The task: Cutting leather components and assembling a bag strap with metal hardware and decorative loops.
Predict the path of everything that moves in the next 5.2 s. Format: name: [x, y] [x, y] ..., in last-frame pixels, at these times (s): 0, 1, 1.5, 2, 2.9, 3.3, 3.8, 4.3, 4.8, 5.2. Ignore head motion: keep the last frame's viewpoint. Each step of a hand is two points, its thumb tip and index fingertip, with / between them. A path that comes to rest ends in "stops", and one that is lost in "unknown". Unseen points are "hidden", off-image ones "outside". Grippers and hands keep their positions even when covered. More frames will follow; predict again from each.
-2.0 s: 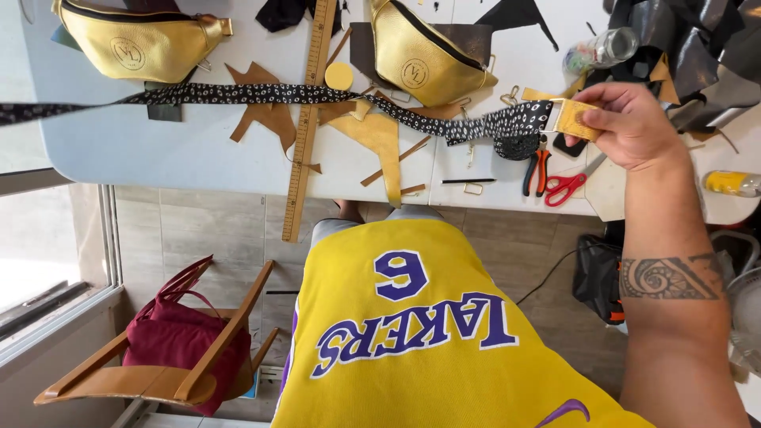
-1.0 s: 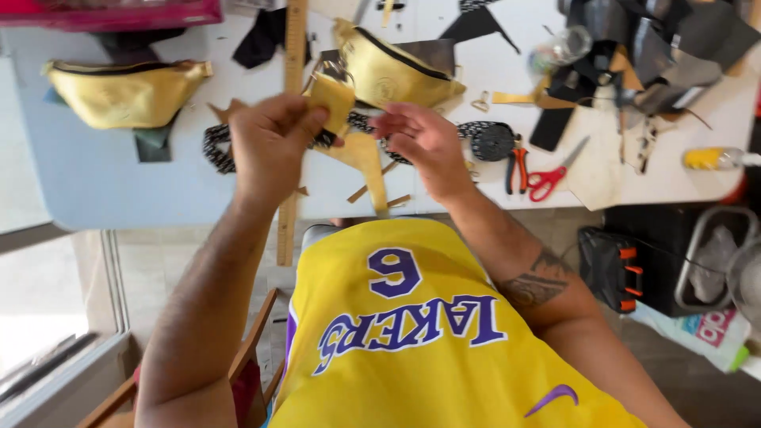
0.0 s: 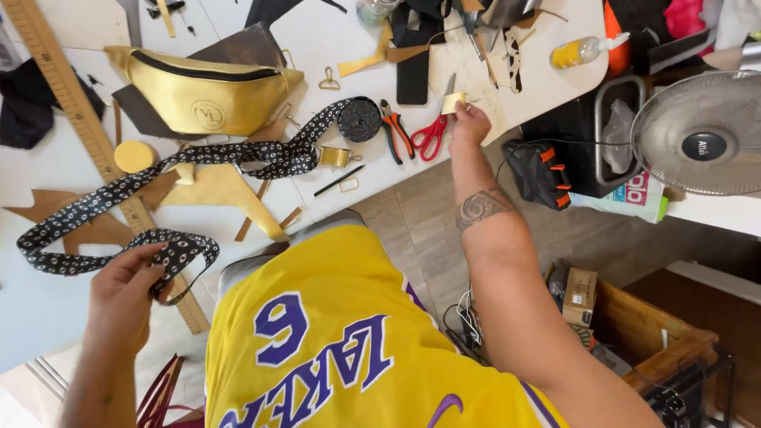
black patterned strap: [160, 166] [101, 198] [72, 216] [33, 234] [53, 229] [65, 224] [68, 224] [66, 223] [74, 213] [134, 176]
gold leather tab with metal clasp: [454, 103] [468, 91] stops
red-handled scissors: [439, 124] [406, 107] [252, 98] [284, 242] [241, 236] [246, 233] [251, 236] [252, 234] [254, 241] [338, 86]
short piece of black patterned strap: hidden hidden hidden hidden hidden hidden hidden hidden [203, 188] [181, 194]
left hand: [157, 267]/[164, 248] [198, 235]/[165, 234] [205, 251]/[199, 240] [135, 224]/[142, 208] [158, 242]/[170, 241] [173, 238]/[181, 237] [181, 244]/[188, 244] [176, 248]/[182, 246] [173, 254]/[181, 253] [137, 251]/[143, 240]
right hand: [457, 102]/[462, 103] [378, 147]/[410, 110] [225, 170]/[247, 106] [293, 282]/[289, 254] [239, 278]/[234, 248] [245, 275]/[243, 251] [247, 275]/[244, 253] [245, 269]/[243, 252] [242, 272]/[240, 254] [332, 113]/[339, 94]

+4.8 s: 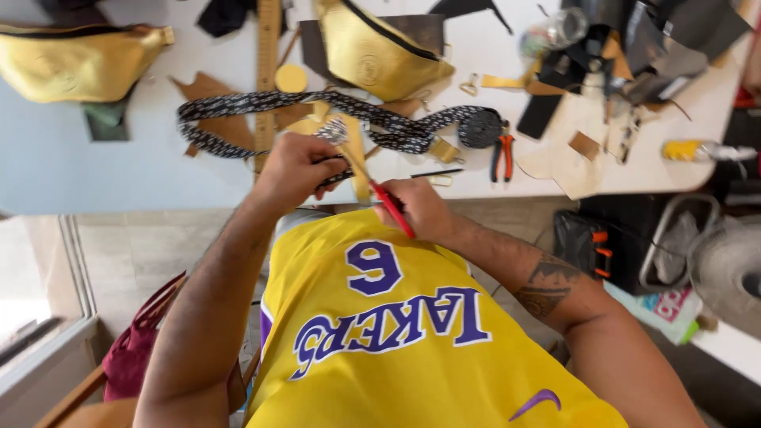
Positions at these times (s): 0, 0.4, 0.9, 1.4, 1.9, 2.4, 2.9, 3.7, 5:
black patterned strap: [291, 99] [330, 91] [363, 91] [376, 89] [375, 86] [320, 93] [264, 102] [278, 100] [277, 103]
gold leather tab with metal clasp: [584, 145] [584, 145] [584, 145] [572, 147] [580, 144] [398, 155] [351, 170] [371, 174] [358, 186]
red-handled scissors: [377, 189] [482, 94] [490, 55] stops
short piece of black patterned strap: [332, 131] [307, 128] stops
left hand: [340, 166]/[344, 168] [304, 152]/[309, 146] [293, 156]/[291, 159] [332, 144]/[326, 144] [340, 157]/[336, 155] [379, 153]/[377, 155] [325, 161]/[320, 156] [336, 167]/[330, 159] [336, 180]/[341, 167]
right hand: [372, 208]/[373, 193] [477, 112]/[490, 99] [500, 97]/[503, 80] [584, 150]/[600, 141] [581, 146]/[595, 153] [411, 154]/[416, 132] [360, 170]/[354, 146] [377, 181]/[371, 151] [360, 192]/[358, 164]

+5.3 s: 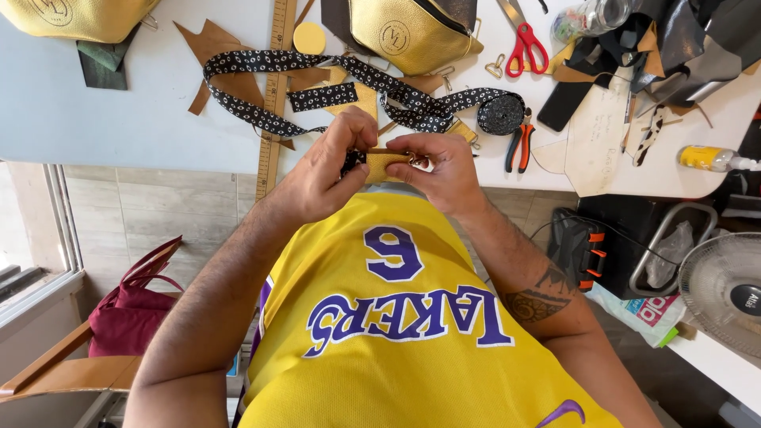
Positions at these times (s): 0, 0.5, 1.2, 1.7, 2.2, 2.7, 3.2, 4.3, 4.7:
left hand: [366, 161]/[374, 140] [365, 156]/[369, 138] [370, 160]/[378, 134] [370, 163]/[380, 137] [373, 174]/[381, 145] [364, 171]/[368, 152] [374, 170]/[375, 158] [368, 170]/[374, 151] [370, 172]/[374, 159]
right hand: [384, 168]/[388, 144] [390, 163]/[389, 135] [387, 160]/[388, 136] [388, 162]/[387, 141] [384, 169]/[385, 152] [396, 173]/[398, 166] [388, 181]/[391, 157] [398, 167]/[401, 168] [400, 172]/[400, 170]

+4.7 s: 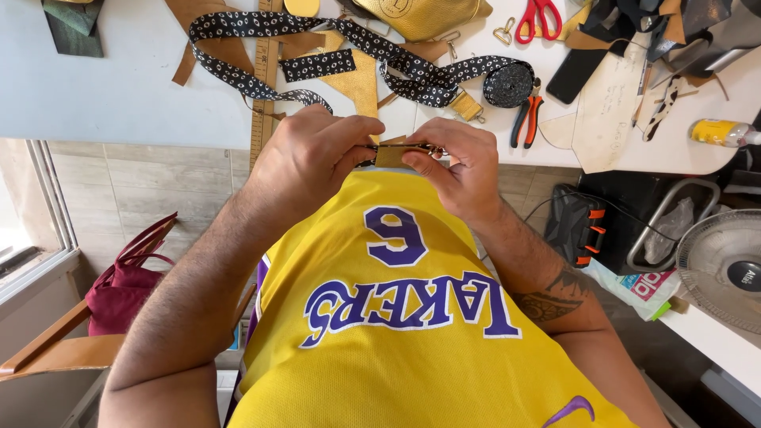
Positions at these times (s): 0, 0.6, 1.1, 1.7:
left hand: [370, 149]/[375, 135] [370, 147]/[372, 138] [388, 156]/[385, 138] [377, 140]/[380, 126]
right hand: [403, 149]/[403, 146] [402, 146]/[402, 145] [402, 143]/[402, 145] [413, 136]/[413, 128]

